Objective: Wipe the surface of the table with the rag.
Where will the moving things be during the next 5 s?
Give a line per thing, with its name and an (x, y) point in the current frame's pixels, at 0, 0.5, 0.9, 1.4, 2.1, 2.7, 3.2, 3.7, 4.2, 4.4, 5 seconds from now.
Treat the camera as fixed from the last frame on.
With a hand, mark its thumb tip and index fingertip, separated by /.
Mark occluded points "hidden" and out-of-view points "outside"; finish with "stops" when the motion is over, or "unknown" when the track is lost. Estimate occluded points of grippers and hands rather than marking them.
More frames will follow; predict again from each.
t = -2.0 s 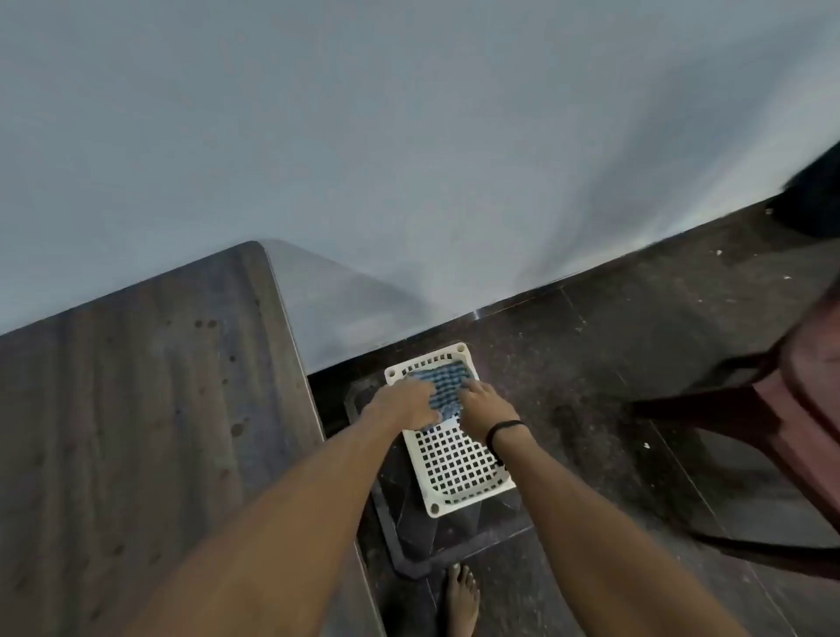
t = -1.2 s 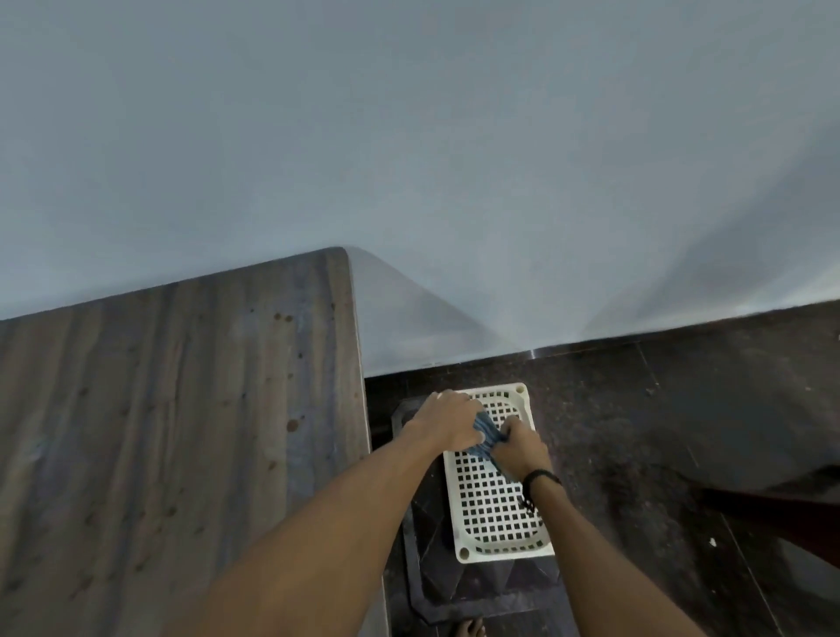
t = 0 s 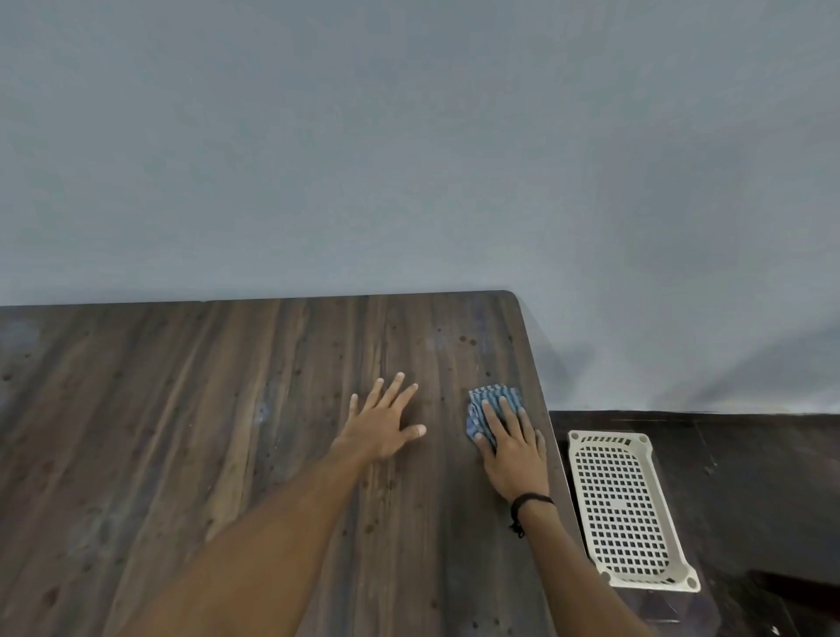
blue checkered rag: (495, 412) (510, 404) (487, 384) (507, 353) (504, 317) (499, 299) (488, 327) (486, 352) (486, 357) (503, 344) (492, 305)
left hand: (422, 425)/(412, 381) (437, 395)/(429, 362) (427, 424)/(431, 363) (416, 425)/(428, 351) (416, 425)/(428, 349) stops
right hand: (479, 433)/(486, 401) (487, 414)/(502, 383) (472, 396)/(482, 365) (480, 362)/(502, 340) (481, 327)/(498, 306) (478, 308)/(494, 289) (472, 338)/(482, 314) (472, 367)/(479, 338) (469, 371)/(479, 344) (481, 354)/(500, 331) (476, 314)/(487, 293)

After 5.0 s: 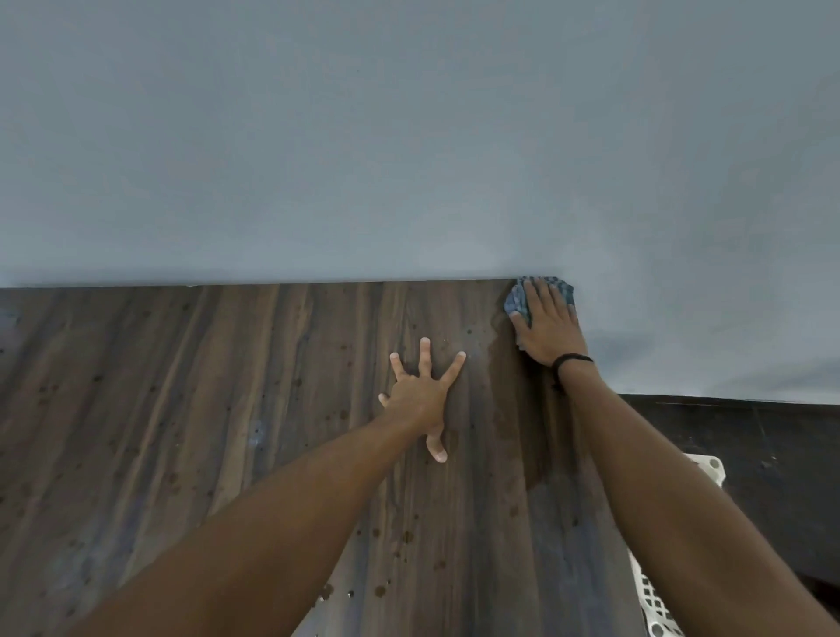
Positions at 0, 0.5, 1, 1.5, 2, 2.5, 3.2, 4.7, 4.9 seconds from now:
blue checkered rag: (538, 299) (540, 286) (537, 333) (529, 390) (581, 455) (574, 492) (586, 542) outside outside
left hand: (439, 460)/(460, 355) (438, 459)/(458, 354) (439, 461)/(459, 354) (439, 464)/(459, 356) (439, 462)/(459, 356) (428, 568)/(442, 442) (430, 632)/(436, 483) outside/(421, 599) outside/(423, 600)
right hand: (518, 312)/(533, 282) (518, 298)/(530, 271) (521, 348)/(526, 315) (508, 409)/(519, 370) (548, 464)/(580, 435) (553, 516)/(565, 469) (562, 568)/(569, 516) outside outside

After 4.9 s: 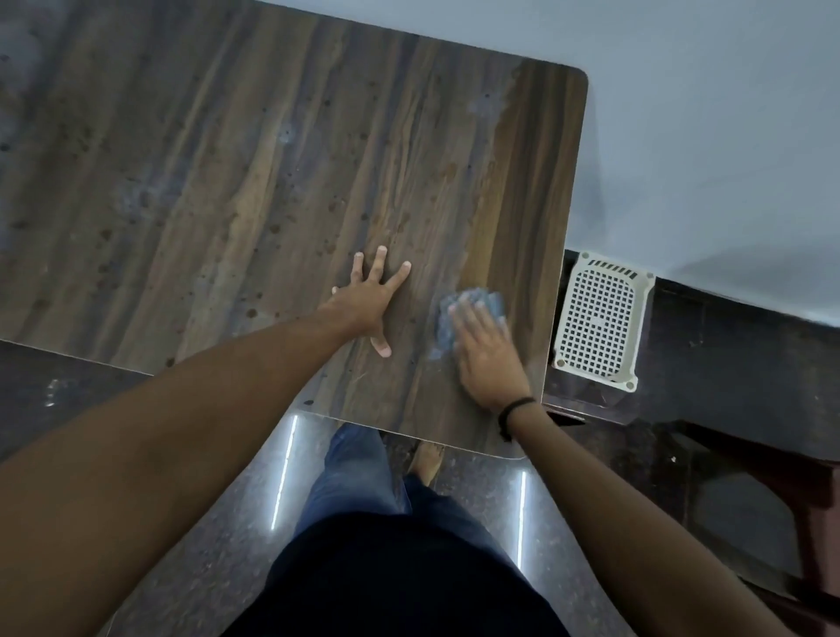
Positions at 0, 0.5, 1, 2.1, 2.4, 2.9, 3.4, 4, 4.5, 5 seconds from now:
blue checkered rag: (470, 319) (511, 315) (456, 367) (480, 358) (452, 388) (432, 358) (436, 346) (414, 330) (472, 280) (396, 370)
left hand: (385, 360)/(404, 265) (384, 358)/(403, 263) (384, 360)/(403, 263) (375, 390)/(399, 293) (372, 393)/(398, 294) (347, 371)/(356, 273) stops
right hand: (462, 341)/(459, 304) (500, 327)/(501, 296) (446, 396)/(439, 358) (470, 383)/(463, 346) (454, 417)/(436, 383) (415, 387)/(413, 350) (433, 373)/(419, 338) (406, 362)/(399, 325) (452, 295)/(463, 262) (384, 402)/(374, 362)

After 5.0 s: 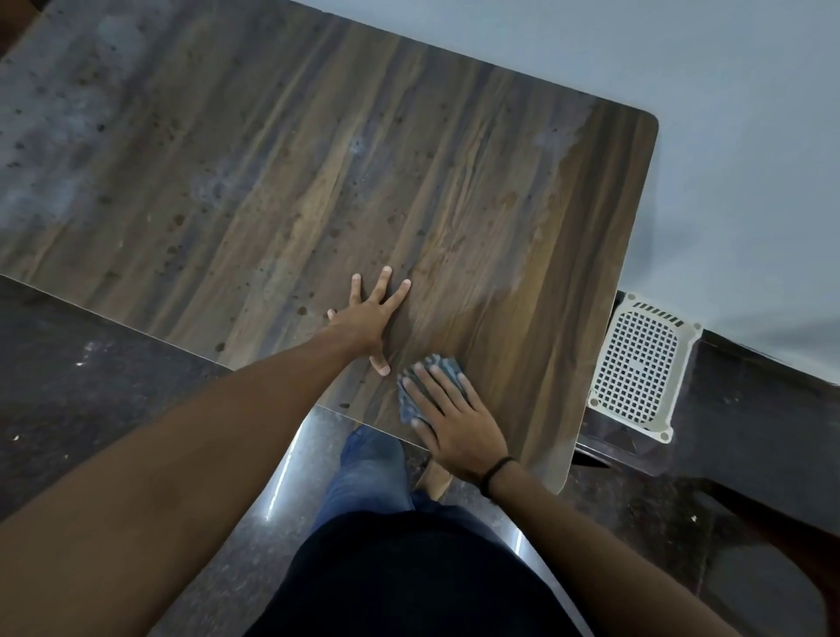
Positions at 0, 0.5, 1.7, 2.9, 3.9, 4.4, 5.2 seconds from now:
blue checkered rag: (432, 387) (461, 380) (591, 340) (625, 211) (500, 279) (526, 227) (452, 320)
left hand: (380, 379)/(404, 284) (381, 380)/(405, 284) (383, 381)/(403, 284) (423, 326)/(434, 243) (396, 328)/(419, 246) (399, 325)/(420, 243) (394, 283)/(417, 207)
right hand: (416, 417)/(412, 376) (449, 407)/(439, 370) (572, 351)/(582, 319) (601, 216)/(624, 199) (484, 300)/(483, 264) (505, 238)/(516, 207) (444, 346)/(432, 310)

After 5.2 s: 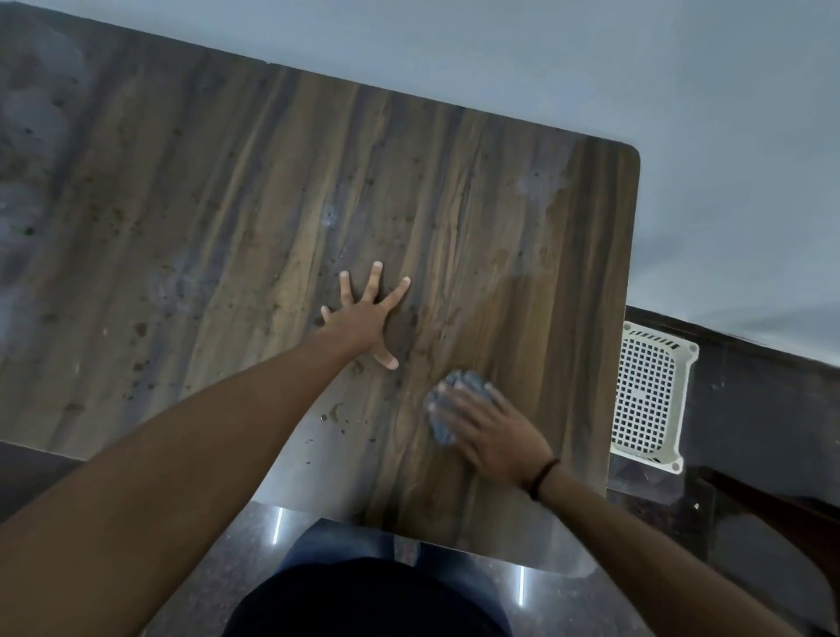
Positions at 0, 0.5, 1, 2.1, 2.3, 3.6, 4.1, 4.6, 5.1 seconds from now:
blue checkered rag: (459, 405) (453, 370) (485, 303) (516, 222) (543, 198) (554, 139) (513, 154) (489, 124) (505, 157)
left hand: (393, 371)/(405, 283) (398, 349)/(409, 267) (404, 324)/(418, 244) (430, 282)/(445, 202) (448, 250)/(457, 173) (447, 244)/(459, 165) (421, 215)/(423, 140) stops
right hand: (455, 434)/(438, 397) (443, 401)/(434, 363) (472, 324)/(469, 288) (498, 238)/(506, 205) (524, 212)/(531, 182) (531, 147)/(545, 122) (497, 171)/(501, 140) (467, 136)/(478, 109) (487, 172)/(492, 144)

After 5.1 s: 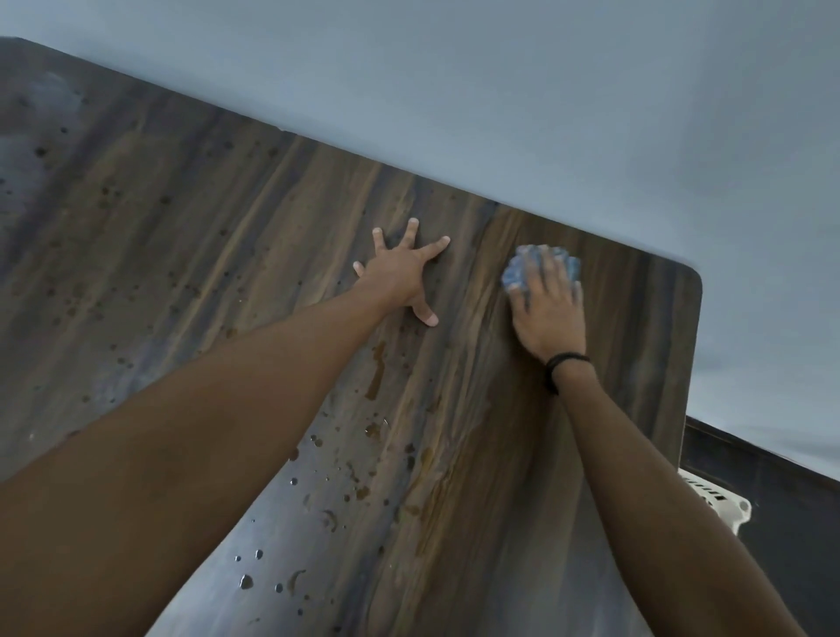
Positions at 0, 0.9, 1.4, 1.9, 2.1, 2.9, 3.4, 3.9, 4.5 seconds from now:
blue checkered rag: (541, 271) (460, 377) (515, 369) (433, 449) (486, 427) (406, 541) (433, 576) (395, 611) outside
left hand: (432, 329)/(444, 240) (401, 427)/(407, 318) (376, 457)/(396, 347) (349, 509)/(375, 386) (335, 533)/(362, 409) (308, 600)/(329, 459) outside/(315, 493) outside/(281, 510) outside/(280, 508)
right hand: (518, 286)/(527, 252) (437, 404)/(441, 359) (486, 381)/(503, 343) (412, 475)/(417, 425) (452, 440)/(474, 399) (380, 570)/(388, 515) (413, 606)/(416, 549) (360, 636)/(379, 579) outside/(454, 620)

